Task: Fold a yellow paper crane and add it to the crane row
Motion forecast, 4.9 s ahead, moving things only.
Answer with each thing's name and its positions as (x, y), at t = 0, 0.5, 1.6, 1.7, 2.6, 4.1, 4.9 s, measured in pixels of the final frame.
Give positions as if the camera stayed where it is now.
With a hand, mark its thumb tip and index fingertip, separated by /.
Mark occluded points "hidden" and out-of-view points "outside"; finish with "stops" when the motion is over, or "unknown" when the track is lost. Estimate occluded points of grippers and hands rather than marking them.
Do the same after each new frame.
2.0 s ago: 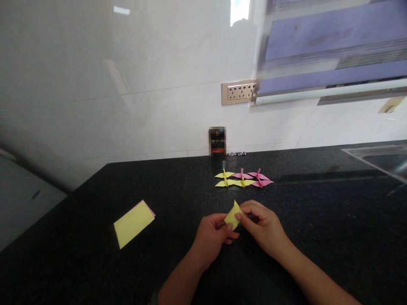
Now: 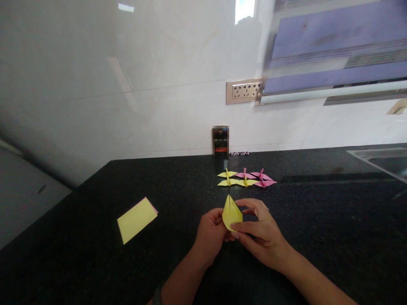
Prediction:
partly folded yellow origami paper: (232, 215) (239, 224) (242, 223) (241, 224) (237, 219) (241, 225) (243, 225)
left hand: (235, 219)/(236, 217) (237, 224)/(240, 224) (237, 220)/(242, 218) (239, 221)/(243, 221) (233, 214)/(238, 214) (238, 220)/(243, 222) (238, 219)/(242, 220)
right hand: (239, 232)/(231, 230) (235, 222)/(237, 222) (239, 219)/(240, 221) (239, 220)/(241, 223) (235, 225)/(232, 217) (241, 213)/(239, 221) (240, 216)/(240, 220)

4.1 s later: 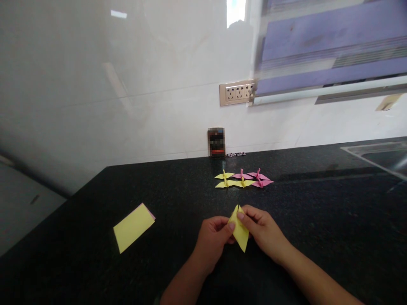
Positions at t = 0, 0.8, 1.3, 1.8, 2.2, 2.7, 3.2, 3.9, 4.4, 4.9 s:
partly folded yellow origami paper: (239, 228) (241, 227) (242, 227) (236, 219) stops
left hand: (236, 223)/(241, 224) (236, 221)/(240, 222) (236, 225)/(240, 220) (227, 221)/(233, 216) (227, 224)/(236, 217) (229, 224)/(237, 219) (229, 224)/(238, 220) (229, 224)/(236, 224) (226, 223)/(235, 217) (228, 223)/(237, 223)
right hand: (239, 215)/(237, 224) (237, 218)/(238, 222) (237, 225)/(239, 222) (241, 212)/(240, 214) (235, 219)/(231, 223) (237, 219)/(234, 226) (238, 215)/(233, 224) (240, 213)/(237, 228) (239, 218)/(239, 225) (239, 219)/(237, 227)

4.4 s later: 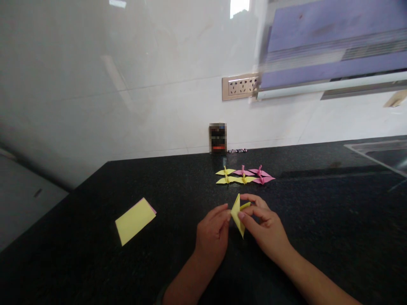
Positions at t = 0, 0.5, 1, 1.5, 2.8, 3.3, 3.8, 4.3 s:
partly folded yellow origami paper: (238, 215) (238, 216) (238, 217) (242, 218) (233, 218) (234, 221) (238, 226) (238, 225)
left hand: (227, 218)/(236, 213) (229, 219)/(238, 218) (231, 219)/(238, 217) (234, 216)/(239, 219) (231, 218)/(230, 221) (231, 221)/(233, 224) (233, 227)/(234, 232) (236, 224)/(234, 231)
right hand: (240, 214)/(239, 221) (239, 214)/(238, 222) (240, 215)/(241, 220) (240, 212)/(243, 195) (242, 228)/(229, 222) (239, 228)/(230, 228) (233, 237)/(232, 238) (232, 236)/(231, 238)

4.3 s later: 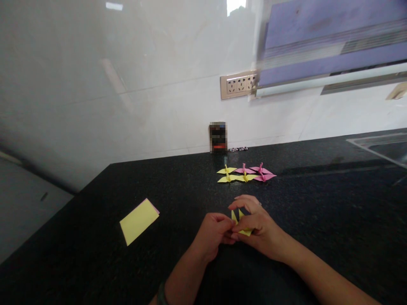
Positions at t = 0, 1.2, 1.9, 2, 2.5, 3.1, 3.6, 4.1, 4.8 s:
partly folded yellow origami paper: (240, 223) (235, 215) (237, 219) (236, 219) (230, 216) (236, 220) (242, 232) (238, 214) (238, 216)
left hand: (238, 221)/(237, 228) (227, 209)/(231, 211) (237, 216)/(240, 219) (236, 214)/(239, 219) (232, 211)/(235, 213) (238, 219)/(238, 215) (237, 218)/(235, 221) (234, 213)/(229, 211) (240, 220)/(238, 210)
right hand: (235, 233)/(233, 236) (244, 207)/(241, 198) (241, 212)/(238, 207) (241, 214)/(239, 212) (237, 210)/(236, 209) (237, 212)/(238, 218) (237, 222)/(240, 228) (238, 213)/(237, 209) (242, 208)/(239, 213)

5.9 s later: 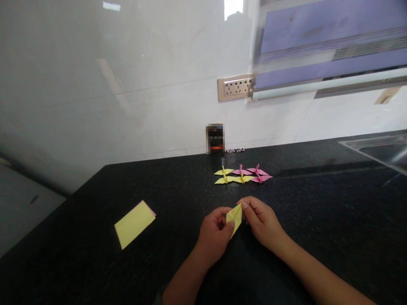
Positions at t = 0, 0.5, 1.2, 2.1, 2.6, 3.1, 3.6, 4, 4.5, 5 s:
partly folded yellow origami paper: (235, 218) (235, 230) (232, 230) (231, 231) (233, 232) (234, 218) (235, 218) (235, 219) (238, 224) (237, 226)
left hand: (237, 223)/(236, 213) (234, 216)/(240, 217) (234, 217)/(237, 216) (235, 217)/(237, 215) (235, 218)/(239, 222) (235, 216)/(227, 205) (234, 220)/(232, 210) (235, 220)/(235, 209) (244, 228)/(240, 219) (243, 226)/(239, 217)
right hand: (244, 204)/(238, 208) (239, 210)/(236, 217) (238, 212)/(231, 213) (233, 217)/(232, 217) (235, 212)/(236, 221) (241, 205)/(241, 211) (235, 214)/(235, 217) (235, 215)/(233, 221) (233, 216)/(236, 223) (239, 205)/(240, 223)

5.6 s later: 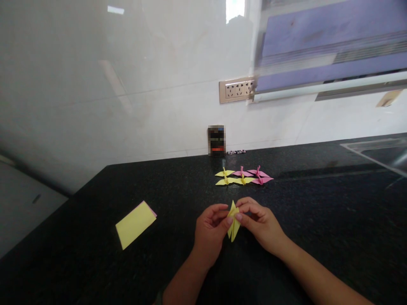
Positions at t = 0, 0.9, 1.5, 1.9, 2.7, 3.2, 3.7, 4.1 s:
partly folded yellow origami paper: (233, 220) (235, 229) (235, 224) (236, 224) (230, 223) (225, 218) (232, 221) (223, 215)
left hand: (234, 218)/(228, 209) (241, 227)/(242, 230) (241, 227)/(243, 237) (233, 219)/(234, 225) (231, 215)/(229, 225) (222, 210)/(221, 220) (232, 217)/(229, 229) (221, 210)/(216, 225)
right hand: (237, 215)/(236, 218) (235, 218)/(238, 225) (236, 216)/(237, 226) (236, 214)/(243, 224) (230, 224)/(236, 235) (236, 233)/(237, 240) (228, 231)/(228, 238) (229, 234)/(232, 243)

